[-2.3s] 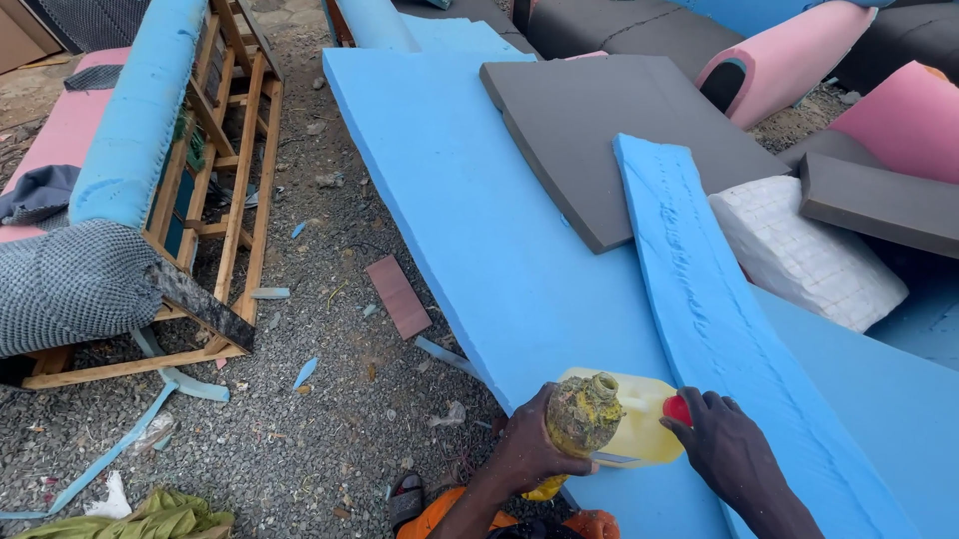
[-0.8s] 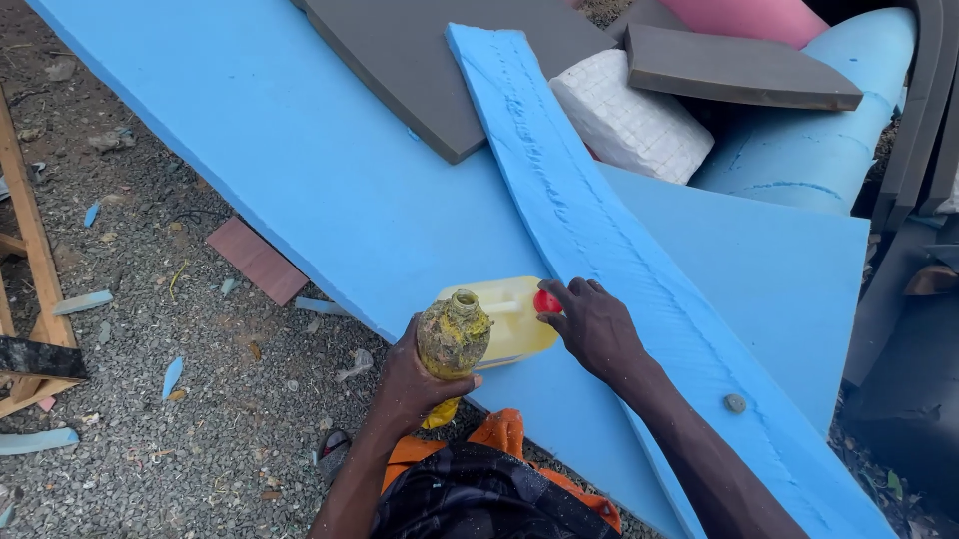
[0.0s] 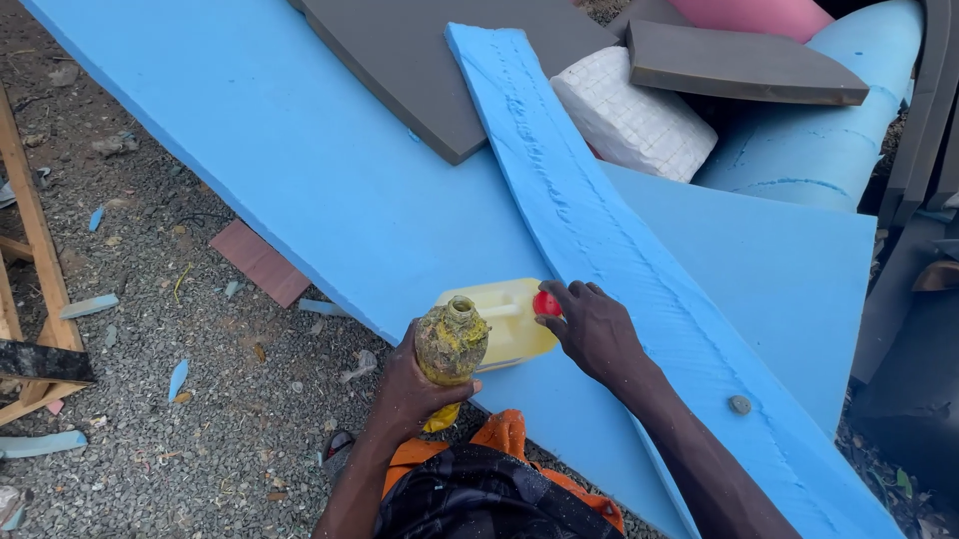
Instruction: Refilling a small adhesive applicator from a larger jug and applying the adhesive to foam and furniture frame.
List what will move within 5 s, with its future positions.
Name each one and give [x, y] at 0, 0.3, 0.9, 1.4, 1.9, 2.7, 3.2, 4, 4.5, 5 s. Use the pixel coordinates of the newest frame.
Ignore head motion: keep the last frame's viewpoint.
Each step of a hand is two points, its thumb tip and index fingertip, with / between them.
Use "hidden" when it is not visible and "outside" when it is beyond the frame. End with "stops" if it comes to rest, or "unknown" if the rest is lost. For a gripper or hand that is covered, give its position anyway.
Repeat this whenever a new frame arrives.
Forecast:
glue-crusted yellow applicator bottle: [450, 349] [451, 350] [450, 345] [450, 348] [449, 347] [414, 345] [456, 339] [469, 348] stops
small gray bottle cap: [739, 404] [739, 404] [739, 404] [739, 404] [739, 404] hidden hidden [502, 315] [512, 320] [522, 321]
left hand: [486, 384]/[435, 314] [492, 382]/[429, 312] [478, 380]/[446, 324] [479, 383]/[449, 326] [480, 380]/[447, 324] [452, 378]/[405, 326] [482, 377]/[446, 307] [483, 380]/[457, 314] stops
right hand: [536, 314]/[551, 294] [533, 311]/[553, 292] [527, 307]/[546, 292] [524, 310]/[543, 288] [528, 291]/[546, 292] [721, 400]/[709, 384] [720, 362]/[719, 353] [515, 319]/[497, 296] [516, 329]/[509, 309] [520, 327]/[521, 313]

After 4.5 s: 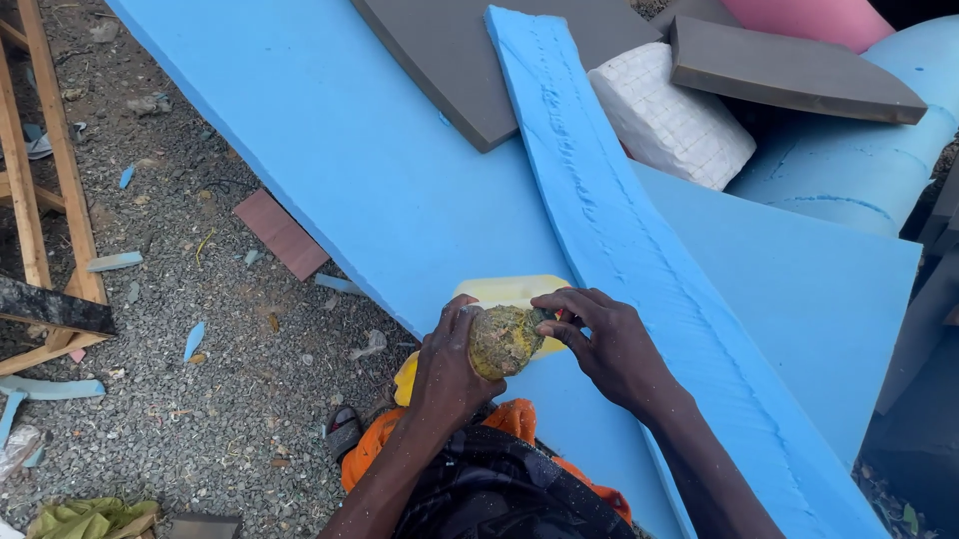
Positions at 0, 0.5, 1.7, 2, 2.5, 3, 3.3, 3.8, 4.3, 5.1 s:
small gray bottle cap: [542, 317] [547, 319] [551, 334] [547, 330] [537, 329] [526, 325] [521, 324] [527, 327] [534, 331] [541, 326]
left hand: [498, 377]/[482, 310] [496, 381]/[478, 306] [499, 386]/[486, 310] [499, 388]/[489, 312] [493, 390]/[492, 303] [489, 392]/[483, 314] [483, 391]/[484, 304] [486, 395]/[489, 319] [494, 394]/[489, 314] [495, 391]/[487, 316]
right hand: [541, 326]/[536, 306] [545, 325]/[546, 310] [545, 340]/[536, 320] [561, 318]/[551, 324] [524, 348]/[544, 321] [516, 308]/[554, 345] [578, 272]/[587, 257] [509, 338]/[537, 330] [563, 288]/[578, 286] [529, 300]/[574, 341]

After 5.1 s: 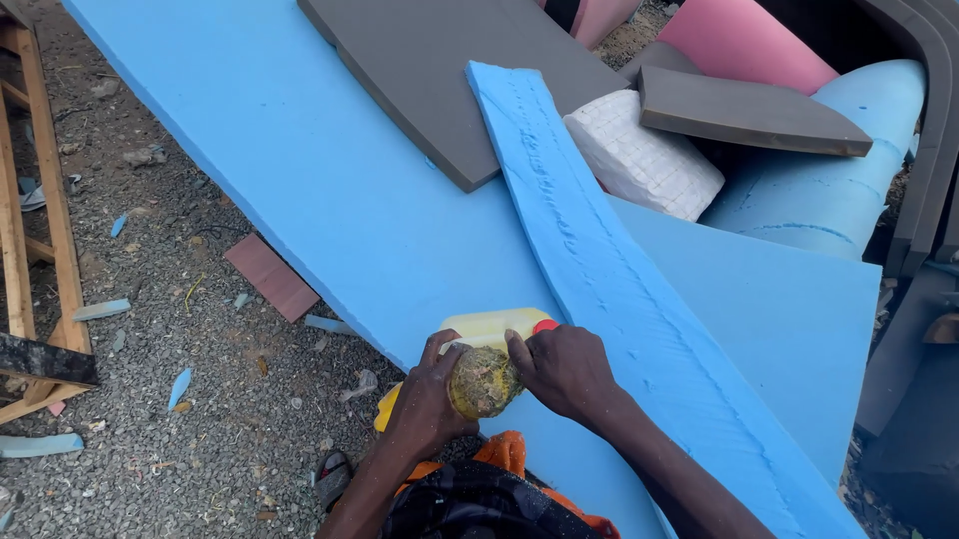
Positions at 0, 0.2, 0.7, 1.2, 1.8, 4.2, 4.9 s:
glue-crusted yellow applicator bottle: [477, 383] [483, 376] [477, 386] [484, 379] [485, 377] [456, 370] [481, 367]
small gray bottle cap: [523, 357] [525, 355] [528, 360] [531, 365] hidden [498, 354] hidden
left hand: [482, 425]/[472, 350] [485, 422]/[476, 345] [478, 430]/[476, 354] [468, 417]/[477, 350] [481, 411]/[475, 346] [460, 413]/[450, 339] [481, 406]/[475, 332]
right hand: [511, 332]/[556, 371] [547, 305]/[577, 348] [510, 367]/[541, 367] [594, 306]/[583, 363] [518, 346]/[547, 362] [413, 408]/[414, 404] [517, 348]/[535, 341]

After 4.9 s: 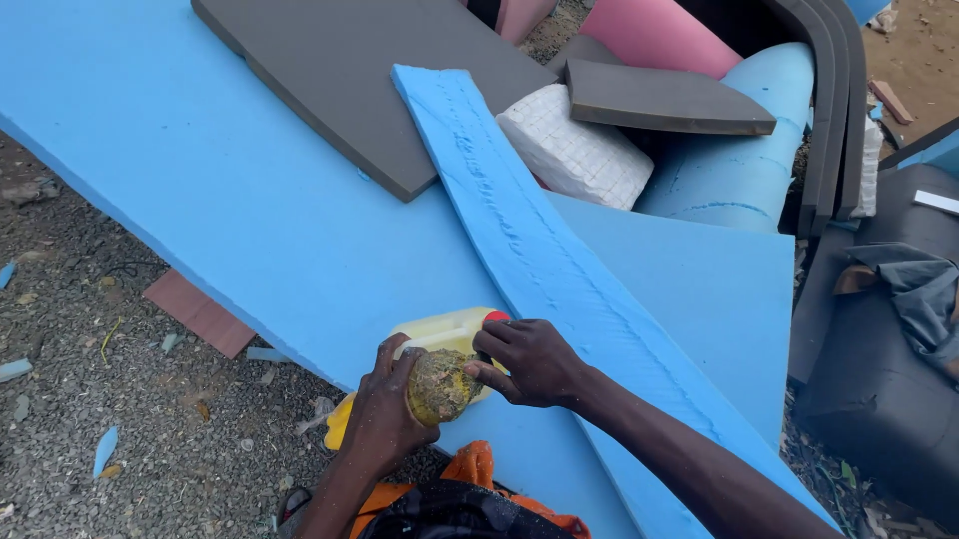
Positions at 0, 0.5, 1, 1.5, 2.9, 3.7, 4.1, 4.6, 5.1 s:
glue-crusted yellow applicator bottle: [435, 388] [429, 394] [432, 388] [420, 387] [409, 392] [414, 402] [417, 388] [415, 399] [413, 411]
left hand: [439, 428]/[424, 353] [435, 434]/[419, 363] [436, 430]/[421, 355] [432, 424]/[414, 355] [424, 426]/[405, 354] [430, 430]/[407, 366] [425, 426]/[408, 354] [432, 430]/[412, 361] [431, 437]/[412, 373]
right hand: [467, 369]/[485, 358] [459, 360]/[488, 370] [523, 310]/[541, 333] [444, 358]/[469, 356] [426, 381]/[457, 355] [451, 352]/[478, 387] [492, 317]/[498, 321] [442, 371]/[477, 373] [453, 370]/[477, 392]

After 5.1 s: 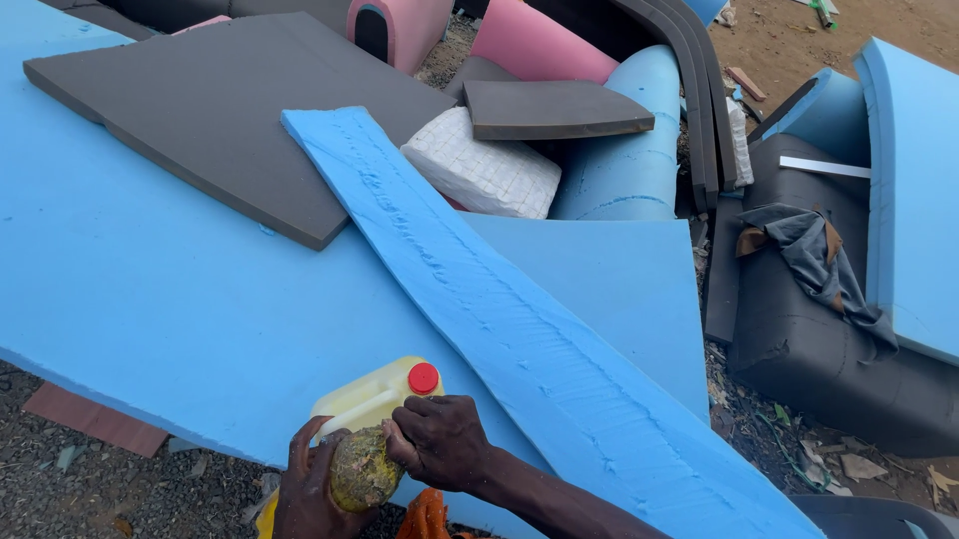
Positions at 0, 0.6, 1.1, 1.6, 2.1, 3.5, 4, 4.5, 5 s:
glue-crusted yellow applicator bottle: [360, 470] [373, 466] [353, 459] [361, 458] [361, 468] [343, 481] outside outside outside
pale yellow adhesive jug: [375, 403] [375, 403] [375, 403] [375, 403] [375, 403] [375, 403] [375, 403] [359, 443] outside
small gray bottle cap: hidden hidden [386, 426] hidden hidden [358, 454] [246, 522] outside outside
left hand: [384, 492]/[351, 430] [386, 482]/[352, 430] [374, 496]/[336, 421] [376, 498]/[349, 423] [382, 502]/[351, 432] [379, 503]/[337, 445] unknown
right hand: [387, 423]/[417, 439] [394, 412]/[443, 444] [437, 388]/[477, 414] [381, 438]/[409, 420] [378, 432]/[416, 434] [452, 434]/[449, 436] [415, 415]/[420, 421] [368, 434]/[375, 378] [190, 480]/[236, 472]

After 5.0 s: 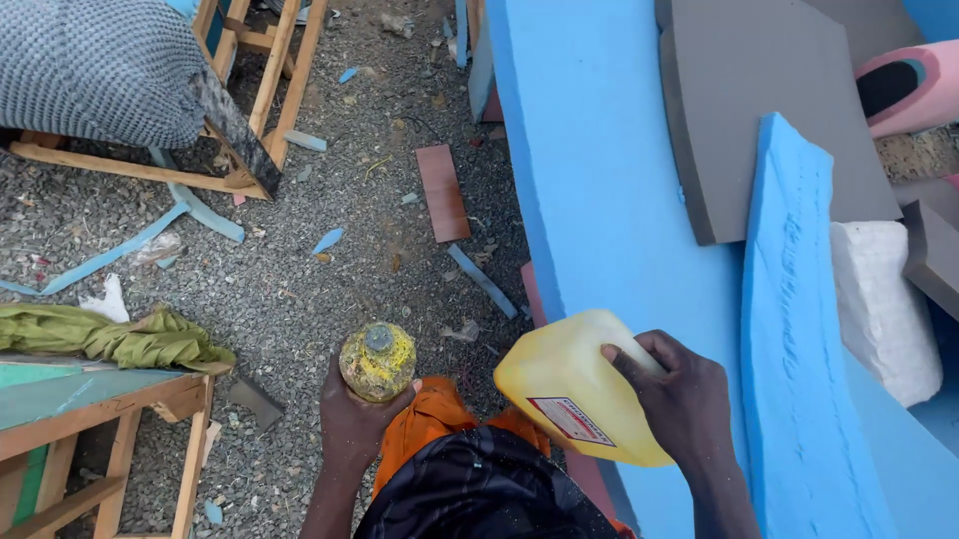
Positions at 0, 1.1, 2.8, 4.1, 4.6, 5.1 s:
glue-crusted yellow applicator bottle: [378, 364] hidden outside outside outside outside
pale yellow adhesive jug: [587, 389] [452, 323] [452, 323] hidden hidden hidden
small gray bottle cap: [378, 338] hidden outside outside outside outside
long ridged blue foam strip: [794, 352] [794, 352] [794, 352] outside outside outside
right hand: [610, 349]/[629, 372] [434, 353]/[426, 345] outside outside outside outside

